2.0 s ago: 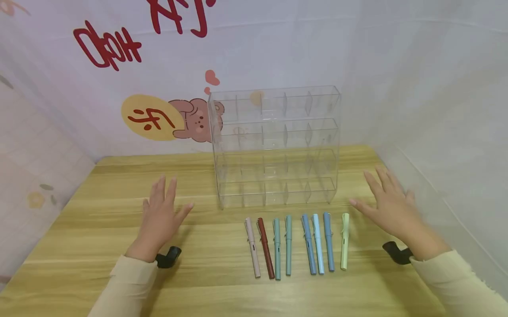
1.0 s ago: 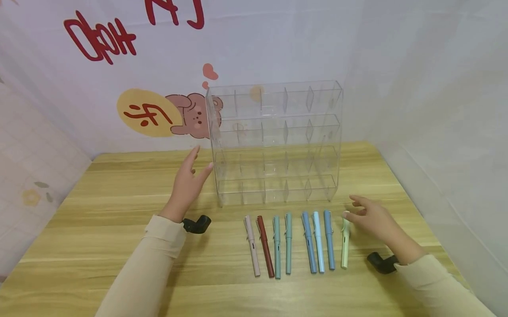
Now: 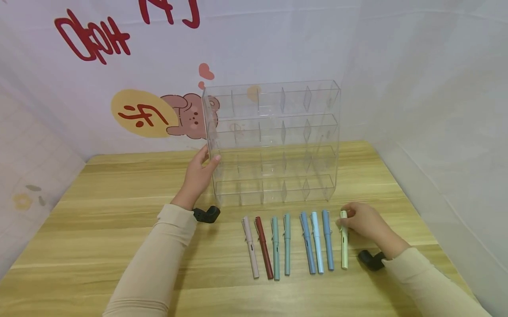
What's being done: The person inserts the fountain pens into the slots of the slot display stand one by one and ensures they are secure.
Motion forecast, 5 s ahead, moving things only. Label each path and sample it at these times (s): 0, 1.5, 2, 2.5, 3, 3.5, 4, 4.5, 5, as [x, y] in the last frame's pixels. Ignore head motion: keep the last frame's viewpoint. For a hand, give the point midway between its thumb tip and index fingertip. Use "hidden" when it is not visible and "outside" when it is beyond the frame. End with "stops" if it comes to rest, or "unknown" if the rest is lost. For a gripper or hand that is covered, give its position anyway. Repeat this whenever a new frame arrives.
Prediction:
pale green fountain pen: [344, 240] [357, 207] [344, 169] [330, 132] [315, 95] [309, 76] [292, 82] [287, 89] [284, 91]
left hand: [215, 147] [213, 156] stops
right hand: [342, 218] [361, 176] [354, 140] [350, 103] [346, 72] [339, 59] [318, 66] [307, 71] [302, 73]

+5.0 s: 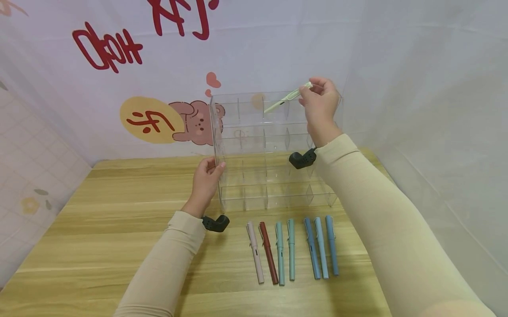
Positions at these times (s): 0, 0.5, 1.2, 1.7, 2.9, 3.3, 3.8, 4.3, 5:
right hand: [306, 81] [305, 82] [323, 94] [351, 126] [340, 207] [333, 215] [330, 220] stops

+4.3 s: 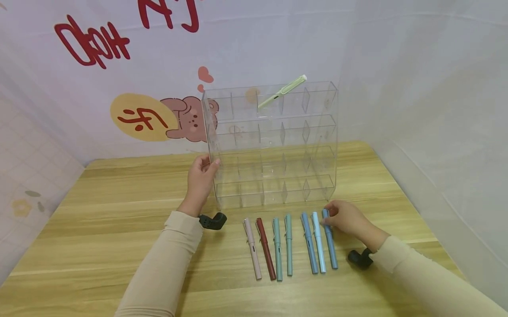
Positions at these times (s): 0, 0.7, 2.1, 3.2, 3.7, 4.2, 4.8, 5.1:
slate blue fountain pen: [330, 240] [336, 241] [341, 174] [353, 97] [350, 74] [331, 74] [315, 84] [312, 86]
right hand: [325, 218] [327, 217] [357, 149] [385, 76] [383, 51] [359, 53] [338, 65] [335, 67]

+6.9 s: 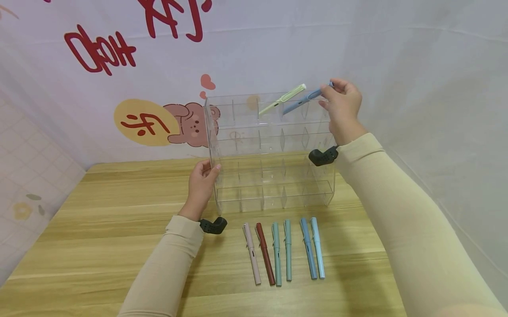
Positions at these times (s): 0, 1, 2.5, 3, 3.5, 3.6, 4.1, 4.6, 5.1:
light blue fountain pen: [318, 247] [318, 247] [318, 247] [319, 245] [319, 244] [319, 244] [321, 243] [321, 236] [324, 213]
right hand: [327, 81] [332, 91] [318, 212] [313, 219] [312, 222] [312, 222] [312, 224] [317, 213] [322, 187]

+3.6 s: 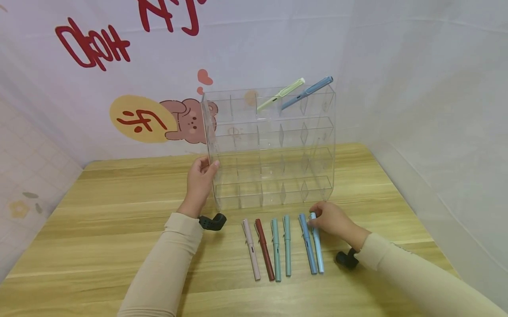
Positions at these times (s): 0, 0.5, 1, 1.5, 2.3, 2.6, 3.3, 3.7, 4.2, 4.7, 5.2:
light blue fountain pen: [317, 243] [319, 242] [319, 235] [323, 212] [314, 164] [310, 147] [303, 121] [295, 121] [286, 125] [284, 128] [282, 128]
right hand: [311, 220] [311, 222] [316, 212] [321, 186] [326, 140] [330, 125] [328, 107] [319, 109] [306, 115] [300, 117] [299, 117]

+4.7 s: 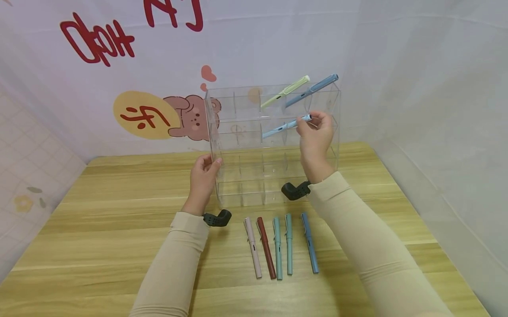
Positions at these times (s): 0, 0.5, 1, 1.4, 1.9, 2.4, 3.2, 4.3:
right hand: [304, 115] [303, 115] [303, 116] [310, 120] [312, 155] [307, 190] [301, 216] [302, 221]

